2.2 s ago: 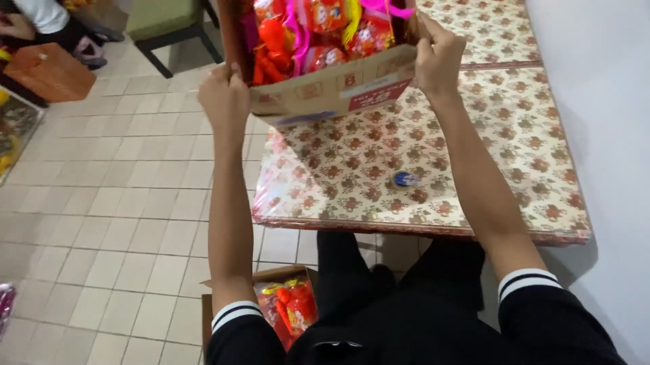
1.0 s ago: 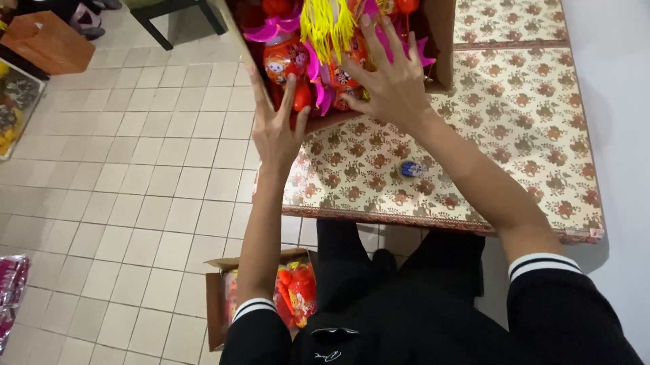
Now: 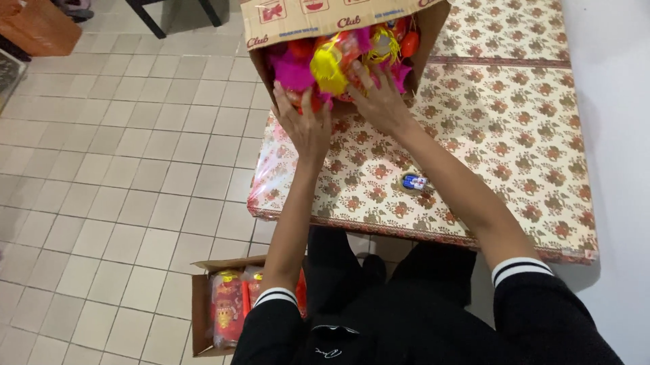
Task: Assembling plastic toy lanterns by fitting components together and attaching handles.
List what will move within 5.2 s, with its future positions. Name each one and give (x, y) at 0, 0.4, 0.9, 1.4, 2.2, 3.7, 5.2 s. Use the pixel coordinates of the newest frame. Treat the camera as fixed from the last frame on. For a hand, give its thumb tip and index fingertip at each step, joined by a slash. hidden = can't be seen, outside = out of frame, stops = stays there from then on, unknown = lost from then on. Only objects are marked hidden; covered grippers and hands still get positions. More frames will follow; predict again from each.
red toy lantern with pink roof and yellow tassel: (340, 59) (339, 71) (349, 86) (375, 113) (446, 137) (472, 99) (472, 99)
left hand: (325, 99)/(308, 86) (351, 91)/(325, 63) (361, 107)/(331, 80) (370, 139)/(363, 114) (419, 132)/(416, 100) (417, 144)/(413, 132) (408, 153)/(410, 140)
right hand: (355, 93)/(338, 78) (360, 109)/(348, 98) (368, 122)/(366, 110) (378, 101)/(371, 110) (452, 149)/(438, 125) (453, 122)/(453, 117) (417, 149)/(420, 137)

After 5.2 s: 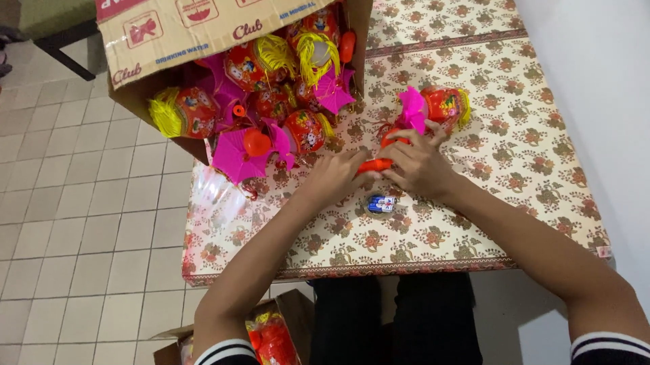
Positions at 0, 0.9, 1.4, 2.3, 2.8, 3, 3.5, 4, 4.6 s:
orange tube lantern handle: (364, 167) (367, 168) (366, 168) (362, 173) (342, 145) (337, 143) (356, 154) (372, 168) (376, 171)
small orange handle cap: (384, 163) (385, 166) (382, 166) (388, 160) (371, 154) stops
blue and white battery: (382, 201) (382, 201) (382, 201) (382, 201) (382, 201) (382, 201) (382, 195) (394, 171) (403, 169)
blue and white battery: (382, 208) (382, 208) (382, 208) (382, 208) (382, 208) (382, 208) (382, 200) (394, 181) hidden
left hand: (371, 176)/(370, 159) (373, 171)/(367, 165) (371, 175)/(373, 164) (366, 161)/(368, 166) (338, 134)/(350, 123) (331, 131)/(344, 122) (366, 156)/(370, 143) (380, 176)/(387, 163) (385, 180)/(392, 165)
right hand: (380, 170)/(381, 156) (384, 170)/(387, 165) (384, 167)/(393, 169) (393, 162)/(396, 164) (385, 180)/(377, 173) (387, 226)/(368, 202) (387, 201)/(379, 194) (393, 175)/(389, 166) (402, 177)/(415, 172)

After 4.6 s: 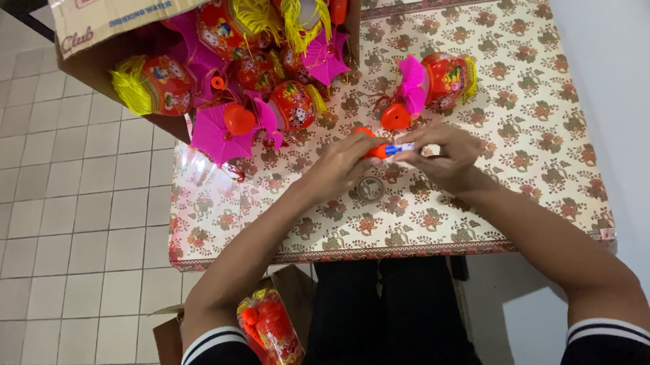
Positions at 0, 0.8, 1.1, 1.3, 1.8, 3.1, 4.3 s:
orange tube lantern handle: (370, 150) (354, 151) (359, 152) (356, 144) (359, 148) (363, 147) (361, 154)
small orange handle cap: (364, 133) (364, 133) (379, 144) (381, 141) (377, 146) (383, 147) (381, 152)
blue and white battery: (399, 148) (378, 143) (372, 142) (368, 141) hidden hidden hidden
left hand: (379, 161)/(387, 144) (370, 157)/(367, 149) (366, 159)/(366, 146) (365, 156)/(363, 144) (371, 156)/(372, 134) (370, 155)/(373, 140) (370, 161)/(371, 147)
right hand: (398, 158)/(412, 152) (375, 149)/(368, 135) (376, 148)/(376, 134) (374, 149)/(374, 133) (378, 155)/(376, 150) (381, 156)/(380, 145) (382, 155)/(386, 144)

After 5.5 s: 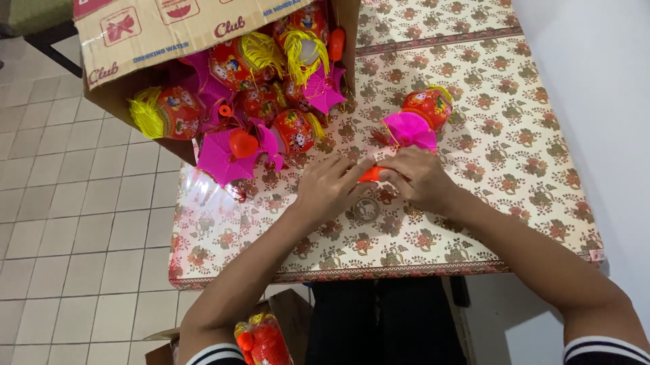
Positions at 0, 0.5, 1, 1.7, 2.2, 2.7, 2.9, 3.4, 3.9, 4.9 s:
red toy lantern with pink roof and yellow tassel: (420, 115) (420, 115) (420, 115) (420, 115) (420, 115) (420, 115) (420, 118) (411, 125) (407, 127) (428, 109)
orange tube lantern handle: (364, 175) (358, 173) (357, 176) (360, 173) (359, 174) (360, 162) (334, 142) (328, 138) (326, 128) (366, 169)
small orange handle cap: (380, 173) (375, 170) (376, 169) (374, 168) (373, 170) (382, 160) (347, 125) (333, 114) (332, 112) (383, 168)
left hand: (374, 182)/(371, 164) (364, 185)/(362, 168) (368, 188)/(364, 179) (362, 166)/(359, 189) (364, 171)/(363, 185) (358, 170)/(357, 154) (342, 151)/(337, 142) (328, 140)/(339, 134) (320, 133)/(339, 136) (368, 178)/(367, 164)
right hand: (379, 175)/(377, 167) (379, 172)/(378, 162) (378, 174)/(379, 166) (379, 173)/(378, 163) (377, 174)/(377, 165) (398, 158)/(396, 145) (425, 140)/(420, 98) (433, 106)/(426, 101) (416, 119)/(416, 101) (373, 176)/(376, 161)

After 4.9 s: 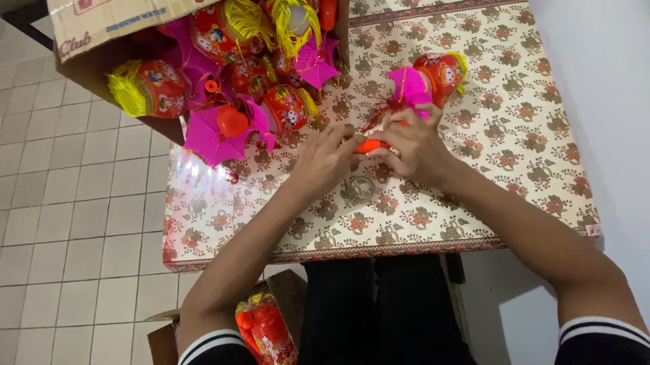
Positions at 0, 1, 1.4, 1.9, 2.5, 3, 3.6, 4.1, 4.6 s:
orange tube lantern handle: (361, 147) (358, 154) (358, 151) (355, 156) (357, 157) (349, 165) (334, 158) (351, 156) (328, 134)
small orange handle cap: (378, 145) (372, 153) (375, 151) (373, 155) (373, 153) (375, 161) (381, 149) (378, 152) (389, 143)
blue and white battery: hidden hidden hidden hidden hidden hidden (352, 142) (368, 155) (370, 160)
left hand: (362, 156)/(361, 141) (356, 155)/(353, 153) (360, 160)/(357, 149) (361, 166)/(358, 151) (362, 163)/(358, 162) (369, 172)/(370, 165) (345, 142)/(355, 142) (362, 162)/(362, 154) (333, 139)/(336, 134)
right hand: (368, 154)/(371, 138) (369, 160)/(377, 148) (368, 159)/(378, 147) (368, 161)/(375, 151) (369, 161)/(377, 160) (370, 169)/(375, 170) (376, 152)/(372, 142) (370, 162)/(372, 147) (378, 157)/(379, 146)

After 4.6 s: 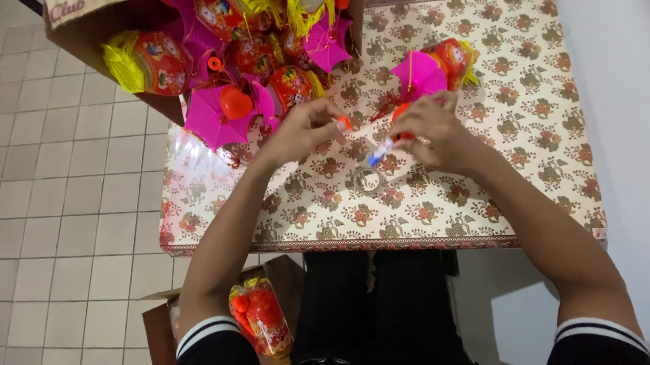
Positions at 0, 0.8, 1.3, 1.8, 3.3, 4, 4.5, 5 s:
orange tube lantern handle: (337, 124) (347, 136) (349, 136) (346, 124) (350, 140) (363, 146) (365, 151) (358, 145)
small orange handle cap: (400, 136) (381, 147) (380, 148) (384, 144) (389, 155) (387, 143) (387, 147) (381, 140)
blue and white battery: (380, 153) (370, 184) stops
left hand: (342, 129)/(345, 124) (369, 149)/(378, 139) (365, 141)/(371, 141) (353, 134)/(367, 132) (358, 146)/(354, 137) (373, 151)/(376, 142) (374, 160)/(374, 145) (368, 153)/(379, 142)
right hand: (388, 150)/(389, 138) (379, 156)/(380, 142) (375, 158)/(381, 143) (380, 148)/(382, 140) (377, 170)/(375, 150) (385, 149)/(386, 141) (383, 158)/(387, 147) (387, 149)/(387, 143)

